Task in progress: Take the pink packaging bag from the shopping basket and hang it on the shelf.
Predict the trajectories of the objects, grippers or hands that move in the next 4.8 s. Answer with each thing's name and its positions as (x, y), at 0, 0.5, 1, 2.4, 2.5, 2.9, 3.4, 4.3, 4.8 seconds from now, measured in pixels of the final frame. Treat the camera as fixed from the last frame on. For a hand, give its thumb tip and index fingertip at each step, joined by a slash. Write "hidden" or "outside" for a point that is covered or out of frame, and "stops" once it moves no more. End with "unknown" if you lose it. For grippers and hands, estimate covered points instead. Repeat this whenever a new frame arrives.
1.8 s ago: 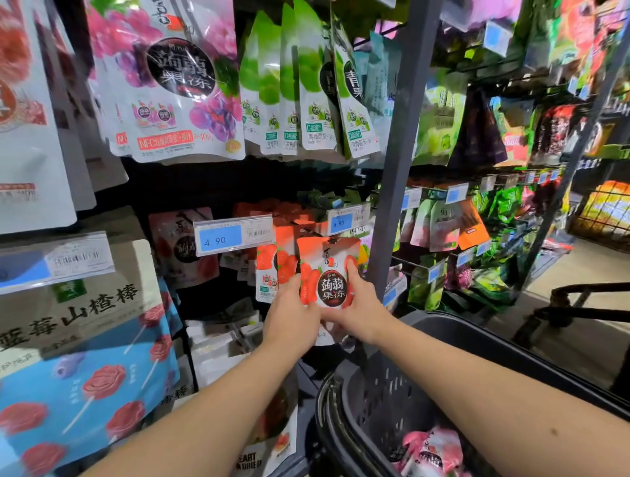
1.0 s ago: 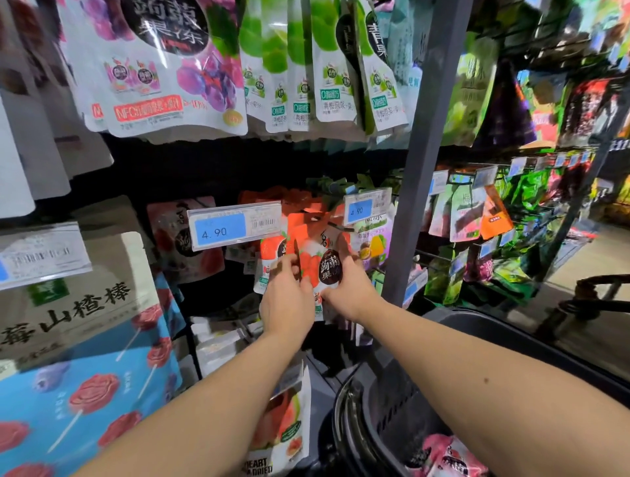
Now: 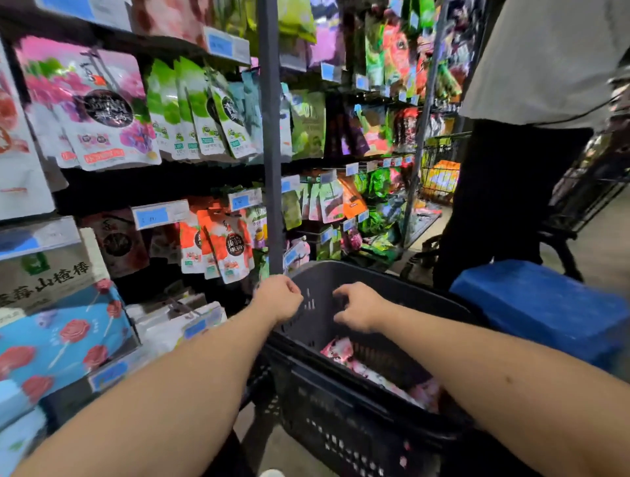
pink peach jelly pouch: hidden hidden hidden (330, 374) (333, 375) (335, 384) (339, 360) (314, 359) (306, 359)
pink peach jelly pouch: hidden (337, 352) (337, 353) (364, 383) (366, 386) (376, 391) (374, 374) (343, 361) (334, 371)
left hand: (293, 296)/(294, 303) (337, 313)/(338, 318) (323, 351)/(317, 351) (337, 383)/(317, 369) (340, 385)/(319, 374) (337, 384)/(322, 376) (350, 360)/(339, 361) (349, 356)/(334, 357) (342, 368)/(328, 364)
right hand: (336, 317)/(336, 295) (363, 340)/(362, 332) (350, 362)/(352, 361) unknown

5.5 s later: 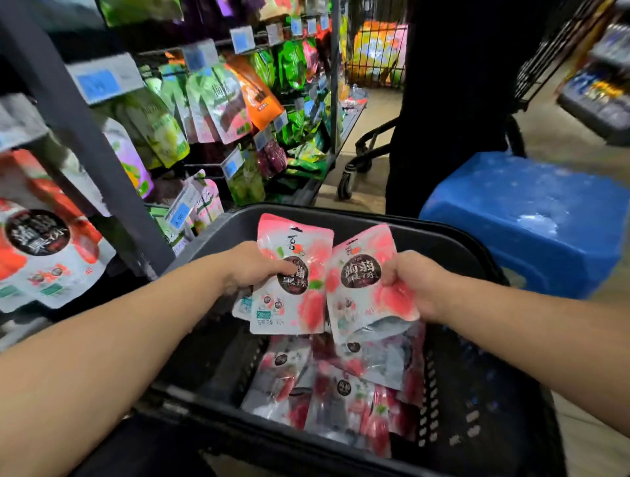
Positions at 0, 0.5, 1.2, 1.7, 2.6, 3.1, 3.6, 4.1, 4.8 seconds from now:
pink peach jelly pouch: (244, 303) (206, 271) (31, 362) outside outside outside outside outside outside
pink peach jelly pouch: (291, 275) (251, 278) hidden hidden hidden hidden hidden hidden hidden
pink peach jelly pouch: (366, 282) (345, 240) (167, 379) outside outside outside outside outside outside
left hand: (298, 270)/(273, 277) (259, 260)/(246, 264) (104, 323)/(123, 323) outside outside outside outside outside outside
right hand: (380, 291)/(368, 282) (355, 232)/(332, 225) (186, 335)/(184, 331) outside/(24, 425) outside outside outside outside outside

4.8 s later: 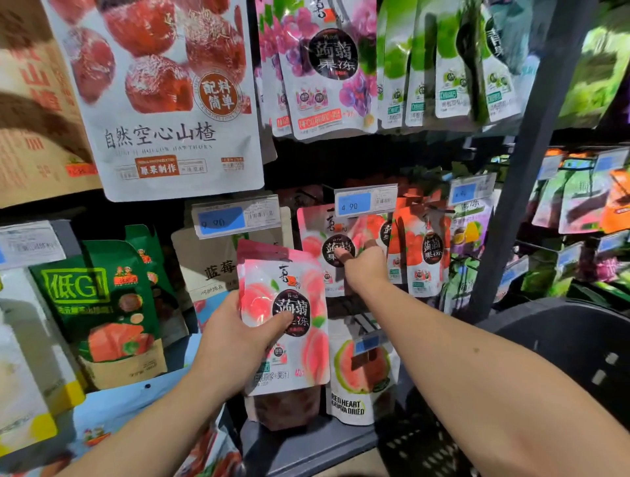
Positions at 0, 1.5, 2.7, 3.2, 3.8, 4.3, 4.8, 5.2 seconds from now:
pink peach jelly pouch: (258, 290) (307, 313) (310, 304) (349, 291) (355, 270) (346, 267) (331, 249) (323, 244)
pink peach jelly pouch: (285, 320) (368, 283) (339, 230) (339, 230) (339, 230) (339, 230) hidden hidden
pink peach jelly pouch: (335, 249) (307, 224) (307, 224) hidden hidden hidden hidden hidden
left hand: (289, 311)/(268, 309) (291, 295)/(294, 306) (291, 289)/(294, 307) (355, 312)/(330, 287) (354, 292)/(332, 255) (336, 299)/(320, 246) (325, 277)/(310, 236) (321, 274)/(304, 234)
right hand: (340, 250)/(364, 240) (374, 290)/(389, 246) (365, 268)/(364, 250) (374, 294)/(381, 244) (379, 273)/(391, 231) (362, 303)/(378, 249) (354, 276)/(358, 238) (345, 269)/(351, 241)

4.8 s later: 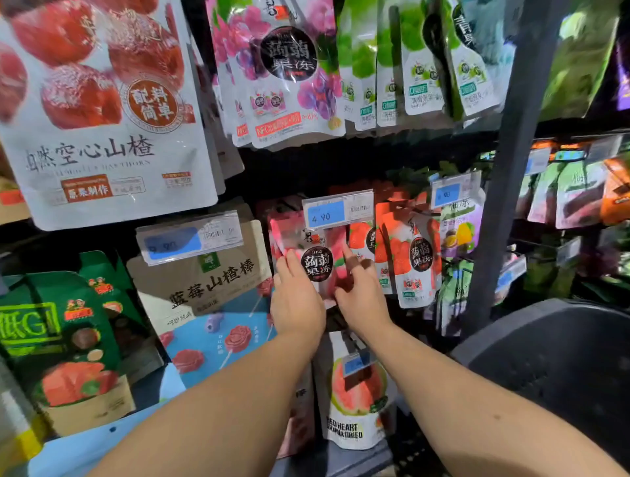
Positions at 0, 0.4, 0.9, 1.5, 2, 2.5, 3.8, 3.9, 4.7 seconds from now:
pink peach jelly pouch: hidden hidden hidden hidden hidden hidden outside (572, 472) (578, 462)
left hand: (308, 292)/(289, 250) (305, 289)/(283, 248) (340, 323)/(333, 295) outside/(535, 461) outside outside outside (572, 472)/(551, 468) outside
right hand: (340, 290)/(341, 249) (330, 282)/(336, 252) (388, 309)/(376, 279) outside outside outside outside outside outside

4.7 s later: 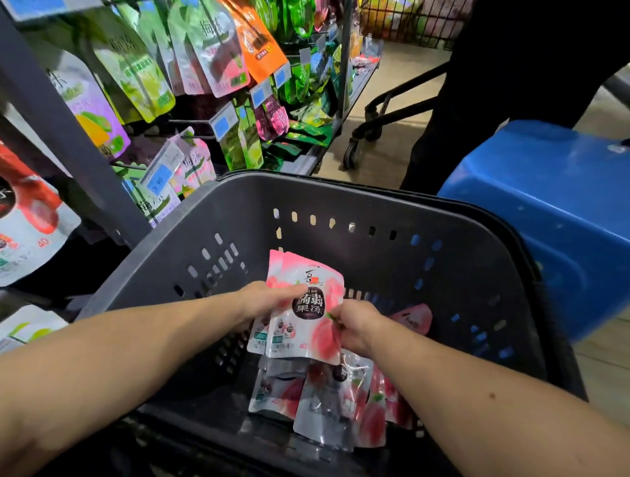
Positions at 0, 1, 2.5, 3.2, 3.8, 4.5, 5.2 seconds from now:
pink peach jelly pouch: (266, 310) (249, 329) (262, 329) (213, 286) (86, 366) hidden outside
pink peach jelly pouch: (307, 308) (277, 319) (289, 307) (248, 270) (156, 342) outside outside
pink peach jelly pouch: (333, 398) (336, 389) (324, 311) (305, 263) (205, 311) hidden hidden
left hand: (309, 288)/(295, 304) (281, 317)/(263, 316) (298, 308)/(277, 301) (261, 242)/(242, 260) (151, 263)/(115, 325) unknown
right hand: (331, 322)/(322, 314) (311, 400)/(341, 354) (329, 314)/(319, 309) (311, 253)/(312, 269) (242, 262)/(240, 257) unknown

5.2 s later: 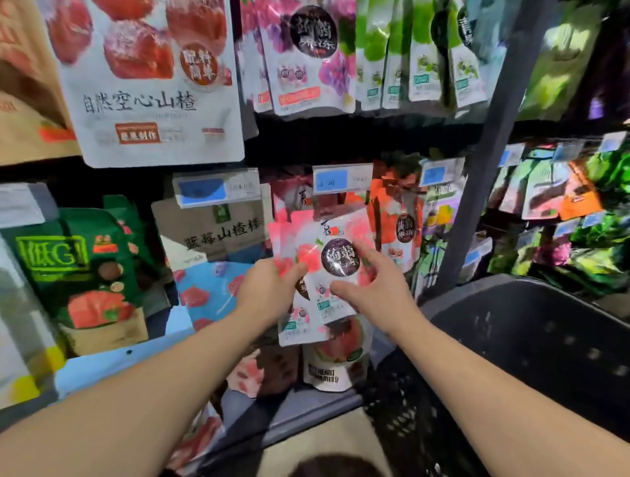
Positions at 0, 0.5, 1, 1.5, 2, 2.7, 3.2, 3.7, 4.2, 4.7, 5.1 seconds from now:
pink peach jelly pouch: (280, 275) (262, 265) (256, 268) (250, 266) (230, 253) (246, 259) (287, 296) (287, 276) (296, 276) (287, 271) (271, 268)
pink peach jelly pouch: (299, 285) (293, 279) (286, 284) (281, 280) (266, 278) (285, 274) (320, 270) (332, 258) (341, 255) (339, 244) (327, 236)
pink peach jelly pouch: (336, 262) (359, 250) (348, 244) (340, 235) (313, 215) (313, 188) stops
left hand: (306, 259)/(285, 288) (287, 254)/(276, 282) (283, 256)/(268, 286) (276, 253)/(259, 286) (256, 251)/(247, 282) (275, 251)/(269, 278) (314, 250)/(308, 269) (289, 249)/(277, 277) (303, 246)/(295, 271) (288, 251)/(283, 273) (271, 246)/(258, 271)
right hand: (329, 284)/(349, 238) (337, 277)/(362, 230) (333, 274)/(357, 228) (329, 266)/(353, 223) (311, 248)/(324, 226) (312, 254)/(320, 239) (326, 290)/(342, 245) (347, 277)/(359, 225) (361, 272)/(369, 226) (354, 257)/(368, 218) (335, 249)/(352, 224)

